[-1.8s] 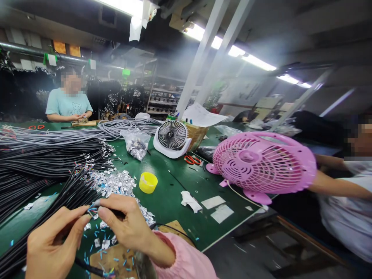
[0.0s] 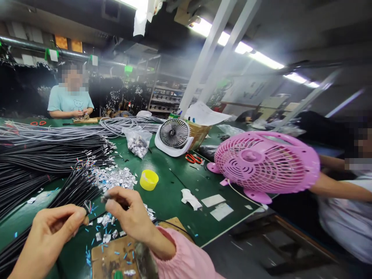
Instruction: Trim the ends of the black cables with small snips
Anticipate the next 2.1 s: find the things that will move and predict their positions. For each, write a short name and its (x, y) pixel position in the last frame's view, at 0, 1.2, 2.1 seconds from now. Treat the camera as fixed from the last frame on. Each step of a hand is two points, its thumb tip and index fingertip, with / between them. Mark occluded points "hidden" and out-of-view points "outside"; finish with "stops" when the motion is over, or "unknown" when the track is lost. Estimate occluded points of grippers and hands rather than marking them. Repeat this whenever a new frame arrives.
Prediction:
small black snips: (120, 203) (120, 195) (121, 204)
black cable: (74, 219) (89, 217) (85, 218)
right hand: (97, 201)/(98, 208) (95, 203)/(103, 218) (97, 204)/(103, 215)

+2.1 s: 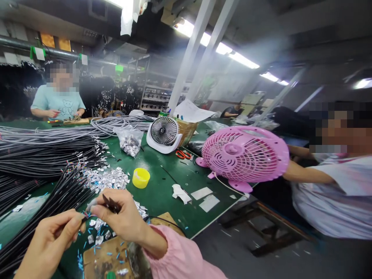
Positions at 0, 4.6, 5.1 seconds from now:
small black snips: (112, 205) (112, 216) (113, 212)
right hand: (87, 208)/(94, 218) (92, 213)/(87, 219) (91, 210)/(89, 218)

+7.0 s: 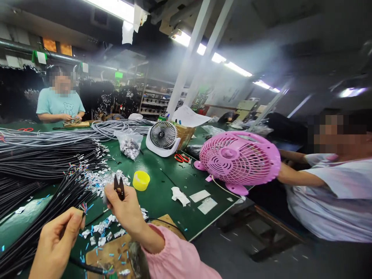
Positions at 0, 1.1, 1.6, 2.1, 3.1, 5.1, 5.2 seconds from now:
small black snips: (119, 188) (112, 217) (112, 216) (108, 213) (112, 216) (115, 205) (116, 204)
black cable: (71, 221) (69, 223) (73, 230) (77, 237) (78, 230) (75, 230) (75, 230)
right hand: (99, 185)/(110, 204) (89, 213)/(87, 223) (91, 211)/(88, 218) (84, 226)/(92, 240) (90, 211)/(105, 221) (94, 209)/(95, 216) (90, 211)/(93, 213)

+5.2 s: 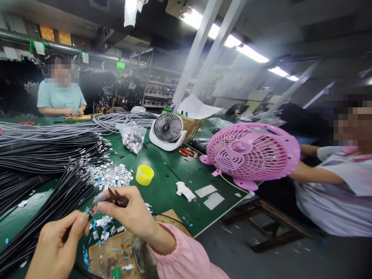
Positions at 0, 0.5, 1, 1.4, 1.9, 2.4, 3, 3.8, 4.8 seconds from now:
small black snips: (118, 199) (119, 209) (124, 209) (117, 215) (121, 209) (120, 207) (115, 215) (116, 213) (106, 180)
black cable: (76, 226) (76, 226) (72, 220) (76, 220) (78, 221) (78, 222) (77, 218) (76, 222) hidden
left hand: (88, 218)/(78, 246) (95, 214)/(86, 243) (92, 212)/(87, 218) (97, 214)/(88, 220) (97, 215)/(89, 222) (95, 217)/(89, 225) (93, 214)/(84, 208) (86, 214)/(86, 215) (98, 191)/(98, 196)
right hand: (90, 207)/(95, 209) (92, 215)/(92, 212) (96, 210)/(98, 198) (86, 229)/(89, 199) (88, 212)/(89, 199) (93, 214)/(94, 200) (88, 222)/(85, 197) (96, 213)/(87, 201) (103, 181)/(96, 177)

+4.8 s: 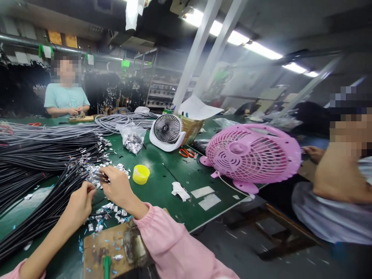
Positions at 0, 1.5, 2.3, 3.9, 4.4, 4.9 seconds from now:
small black snips: (104, 177) (109, 200) (104, 199) (107, 222) (113, 220) (113, 226)
black cable: hidden (69, 199) (72, 199) (84, 214) (85, 219) (87, 224)
left hand: (96, 187)/(95, 192) (82, 195)/(81, 199) (82, 195)/(83, 200) (97, 213)/(93, 228) (97, 212)/(91, 235) (98, 216)/(93, 237)
right hand: (101, 179)/(94, 174) (91, 199)/(78, 193) (86, 193)/(83, 204) (105, 216)/(88, 206) (112, 217)/(91, 211) (111, 223)/(93, 218)

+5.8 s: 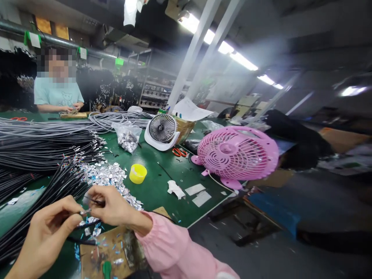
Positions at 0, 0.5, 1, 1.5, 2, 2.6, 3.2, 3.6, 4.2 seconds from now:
small black snips: (97, 201) (106, 201) (107, 210) (106, 198) (109, 185) (105, 196) (106, 204) stops
black cable: (71, 218) (77, 209) (76, 214) (74, 208) (75, 215) (64, 213) (64, 214) (64, 213) (66, 210)
left hand: (89, 211)/(82, 219) (95, 203)/(90, 214) (81, 202)/(87, 214) (92, 206)/(86, 211) (91, 211)/(85, 219) (70, 206)/(74, 208) (70, 206)/(75, 213) (65, 205)/(72, 211) (73, 204)/(74, 203)
right hand: (85, 210)/(86, 201) (90, 201)/(101, 210) (88, 206)/(100, 217) (87, 198)/(98, 210) (84, 203)/(88, 205) (79, 204)/(82, 196) (84, 202)/(74, 210) (84, 201)/(73, 211) (87, 202)/(81, 204)

